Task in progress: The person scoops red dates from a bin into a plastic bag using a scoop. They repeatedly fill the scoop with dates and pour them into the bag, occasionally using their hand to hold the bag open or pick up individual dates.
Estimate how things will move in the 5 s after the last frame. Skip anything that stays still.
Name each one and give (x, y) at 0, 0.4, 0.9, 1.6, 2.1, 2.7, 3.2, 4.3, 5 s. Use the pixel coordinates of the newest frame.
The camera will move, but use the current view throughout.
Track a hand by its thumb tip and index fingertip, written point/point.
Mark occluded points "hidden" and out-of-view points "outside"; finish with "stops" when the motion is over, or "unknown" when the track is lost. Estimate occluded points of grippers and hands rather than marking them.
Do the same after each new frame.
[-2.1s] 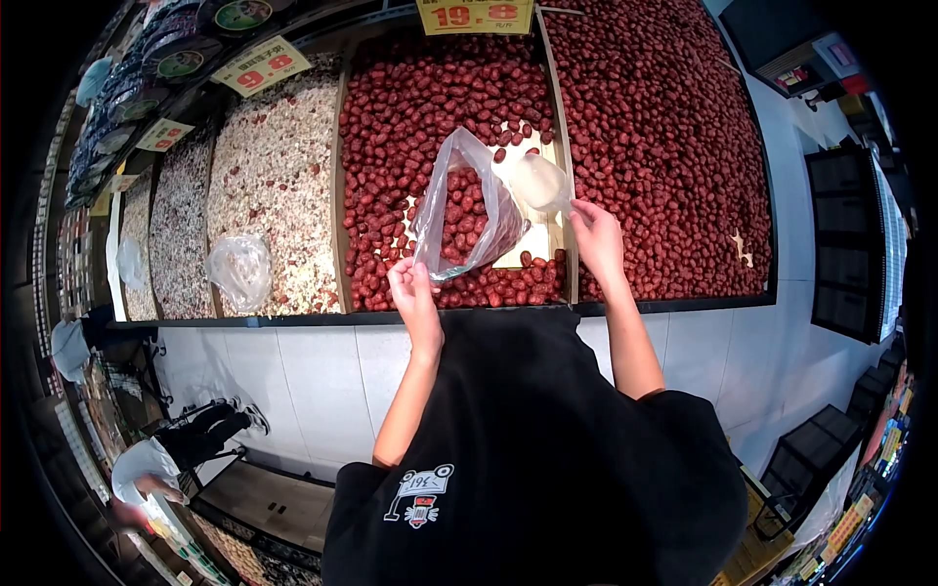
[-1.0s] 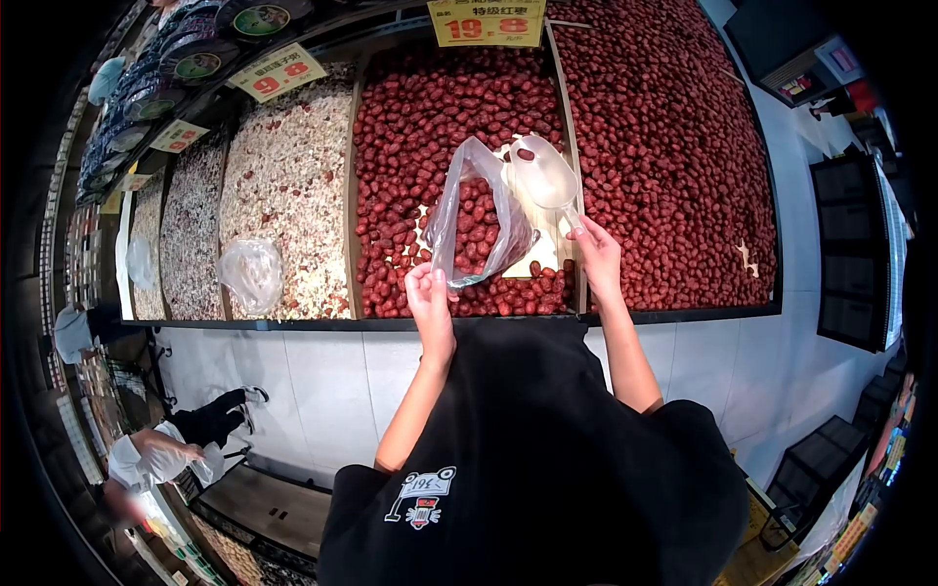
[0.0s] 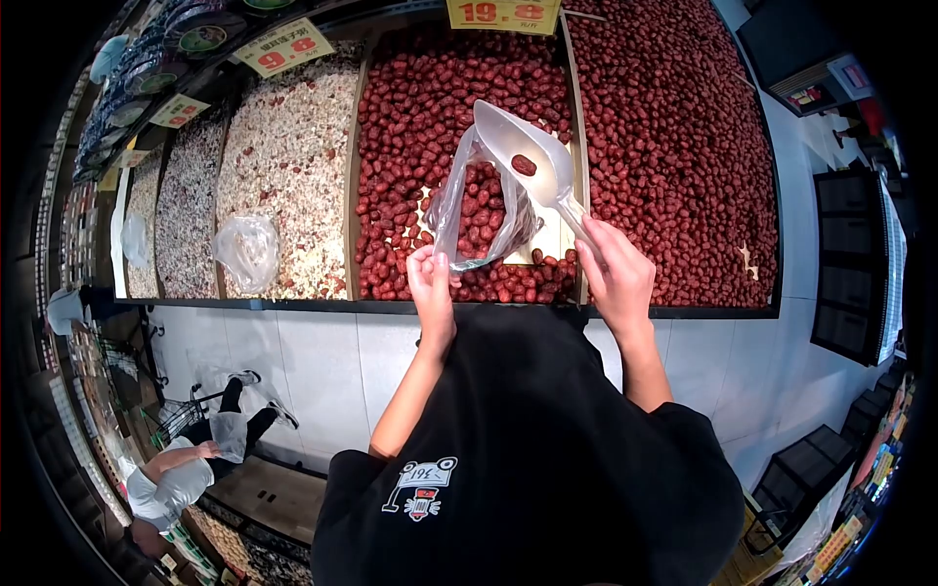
translucent plastic scoop: (533, 163) (511, 167) (556, 160) (561, 185) (553, 167) (552, 157) (541, 149) (554, 175) (541, 154)
red date: hidden hidden hidden (541, 145) (541, 145) (535, 126) (497, 121) hidden hidden
right hand: (582, 244)/(589, 219) (562, 250)/(565, 226) (590, 229)/(590, 208) (581, 223)/(575, 208) (576, 207)/(570, 193) (591, 216)/(583, 206) (604, 235)/(599, 225) (591, 209)/(584, 205) (583, 196)/(575, 190)

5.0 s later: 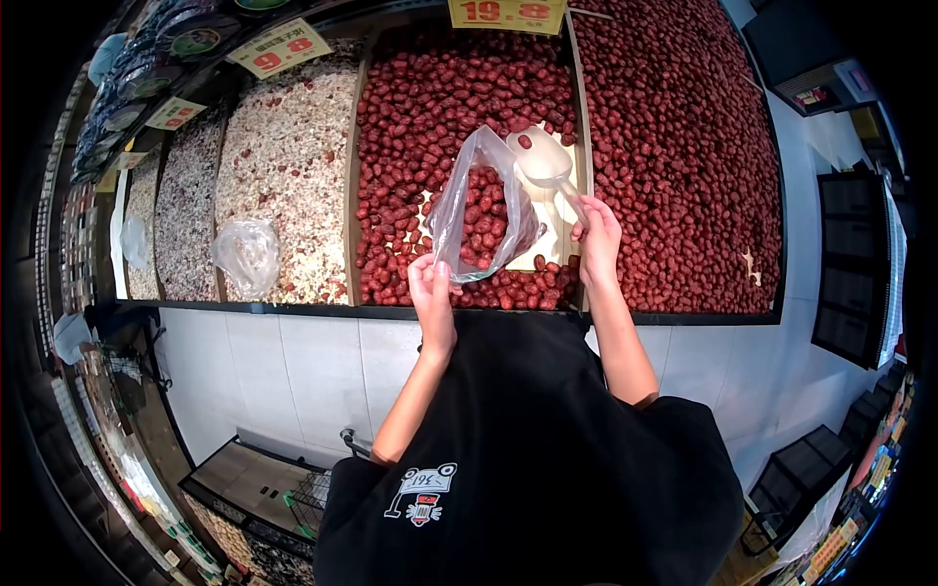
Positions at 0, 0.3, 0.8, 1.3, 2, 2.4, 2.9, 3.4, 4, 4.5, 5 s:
translucent plastic scoop: (545, 161) (553, 148) (538, 155) (572, 158) (540, 167) (545, 162) (541, 149) (559, 151) (594, 159) (567, 188) (536, 167)
red date: (525, 141) (528, 124) (477, 161) hidden hidden hidden hidden hidden hidden hidden hidden
left hand: (441, 262)/(437, 257) (442, 263)/(438, 258) (440, 266)/(438, 260) (440, 265)/(438, 259) (437, 260)/(436, 255) (436, 273)/(437, 266) (436, 307)/(438, 298) (424, 290)/(433, 278) (425, 209)/(431, 218) (440, 225)/(441, 211) (612, 419)/(628, 415)
right hand: (588, 205)/(579, 199) (606, 208)/(598, 199) (609, 245)/(598, 239) (608, 220)/(598, 213) (587, 205)/(577, 197) (596, 207)/(587, 199) (607, 206)/(599, 198) (648, 222)/(638, 219) (652, 231)/(641, 223) (611, 224)/(600, 218) (579, 201)/(569, 194)

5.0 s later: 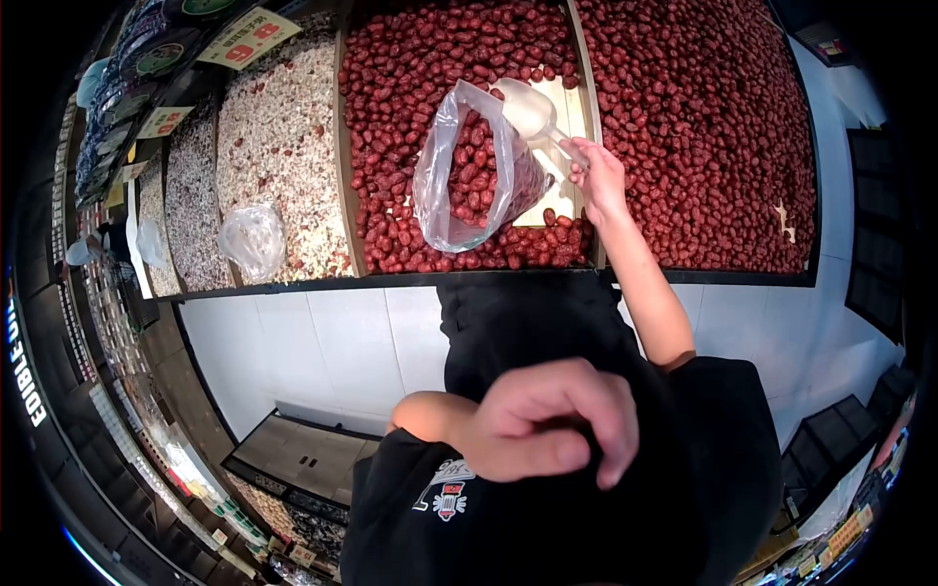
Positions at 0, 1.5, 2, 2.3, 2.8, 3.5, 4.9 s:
translucent plastic scoop: (531, 114) (564, 111) (545, 127) (529, 114) (535, 104) (526, 108) (559, 121)
red date: hidden (502, 97) (502, 97) (502, 97) (506, 76) (524, 99) hidden
left hand: (562, 450)/(593, 439) outside (454, 322)/(447, 324) (406, 258)/(413, 266) (420, 243)/(431, 249) (429, 240)/(434, 240) (431, 244)/(439, 244)
right hand: (583, 148)/(572, 141) (636, 180)/(622, 170) (602, 167)/(590, 157) (581, 151)/(570, 144) (604, 158)/(594, 149) (629, 193)/(614, 180) (602, 159)/(594, 146)

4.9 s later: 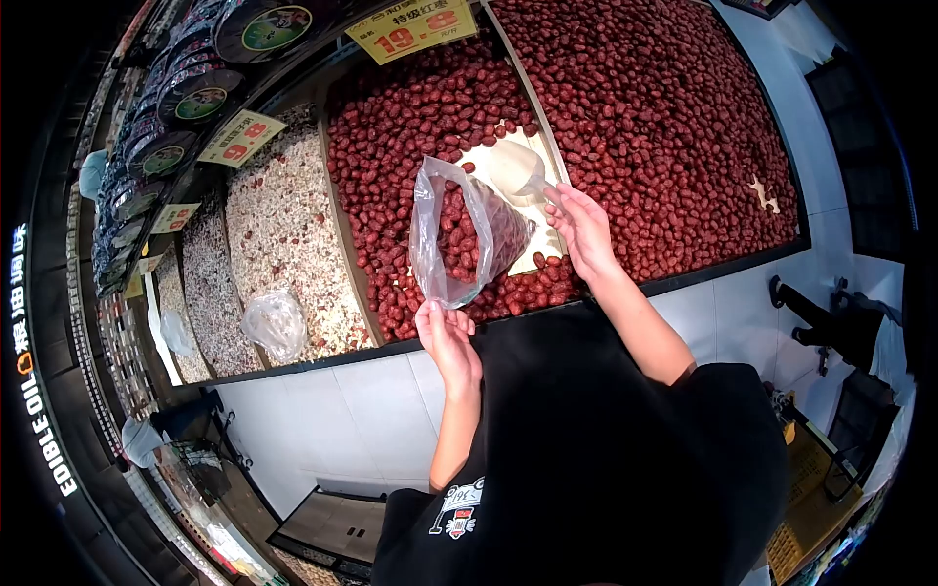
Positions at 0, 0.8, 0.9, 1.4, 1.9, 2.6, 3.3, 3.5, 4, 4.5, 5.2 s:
translucent plastic scoop: (520, 171) (523, 181) (529, 181) (502, 154) (474, 180) (515, 178) (503, 173) (513, 166) (514, 167) (480, 165) (473, 193)
red date: hidden (506, 163) (511, 164) (470, 130) hidden hidden hidden hidden hidden hidden hidden
red date: hidden hidden hidden hidden hidden (476, 155) (476, 155) (487, 146) (489, 146) (444, 142) hidden
left hand: (430, 304)/(438, 304) (419, 342)/(431, 352) (426, 351)/(436, 358) (444, 340)/(450, 345) (444, 339)/(449, 345) (443, 338)/(447, 345) (436, 339)/(445, 344) stops
right hand: (565, 196)/(557, 186) (563, 229)/(561, 237) (570, 231)/(565, 239) (573, 238)/(569, 233) (562, 265)/(570, 241) (566, 212)/(570, 212) (554, 203)/(546, 215) (571, 209)/(558, 215) (577, 215)/(562, 220) (570, 232)/(557, 224) (559, 273)/(567, 248)

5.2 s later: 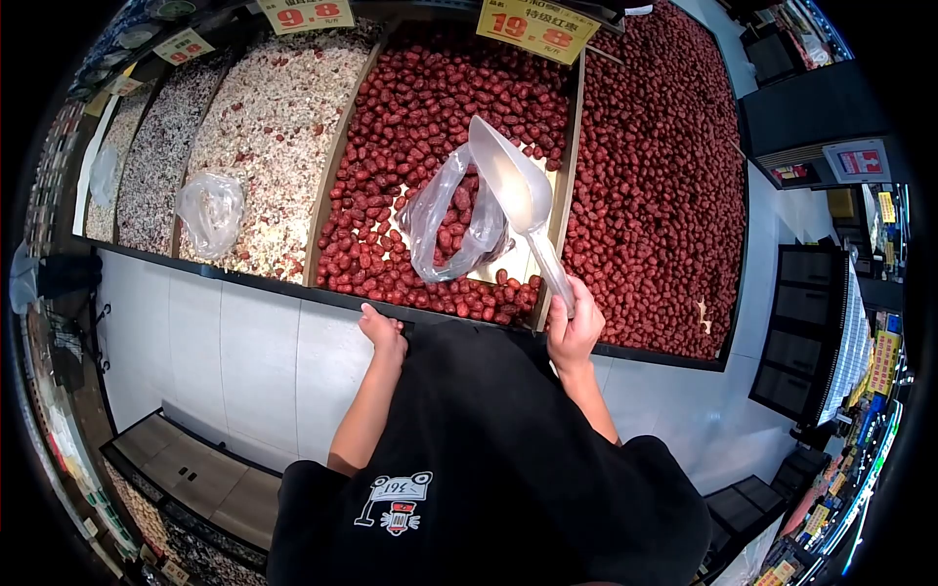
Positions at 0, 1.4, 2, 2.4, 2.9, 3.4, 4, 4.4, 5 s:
translucent plastic scoop: (517, 188) (529, 175) (535, 170) (551, 157) (527, 178) (551, 178) (542, 174) (535, 167) (548, 171)
red date: hidden (516, 147) (518, 137) (531, 131) (508, 166) hidden hidden hidden hidden
right hand: (556, 293)/(571, 276) (551, 233)/(548, 225) (564, 236)/(557, 226) (582, 249)/(582, 231) (555, 281)/(572, 255) (576, 259)/(584, 244) (565, 222)/(565, 217) (564, 222)/(560, 212) (588, 266)/(586, 247)

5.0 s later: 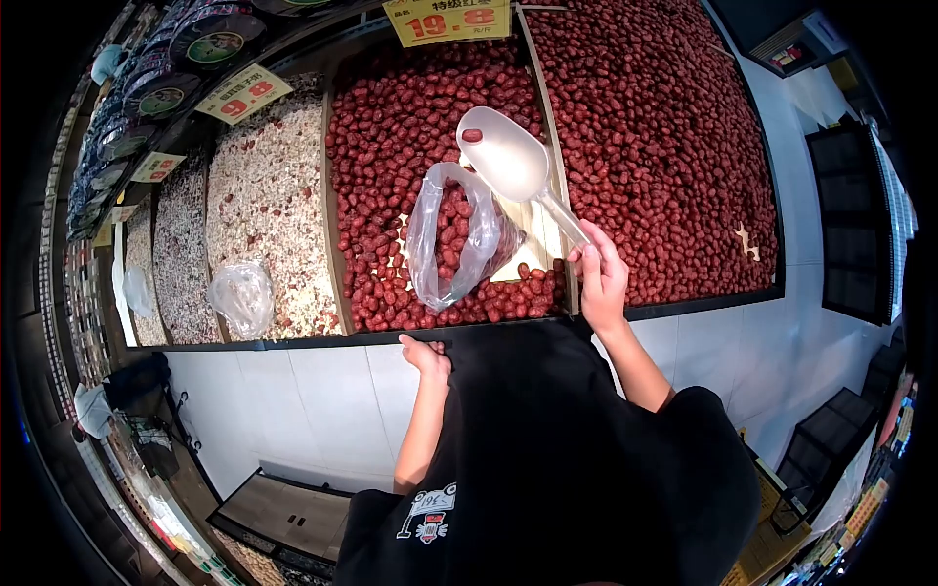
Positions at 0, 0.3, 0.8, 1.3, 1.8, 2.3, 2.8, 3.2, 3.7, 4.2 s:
translucent plastic scoop: (511, 163) (497, 198) (525, 171) (506, 178) (504, 162) (524, 172) (506, 197) (536, 198) (549, 257) (558, 288)
red date: (472, 135) (466, 202) hidden hidden hidden hidden hidden hidden hidden hidden
red date: hidden hidden (469, 162) (469, 162) (475, 140) (483, 147) hidden hidden hidden hidden
right hand: (586, 247)/(580, 225) (576, 283)/(576, 260) (586, 252)/(588, 231) (557, 218)/(557, 209) (563, 211)/(556, 201) (600, 248)/(593, 226) (584, 287)/(584, 267) (602, 269)/(602, 249) (609, 287)/(621, 273) (605, 313)/(615, 297)

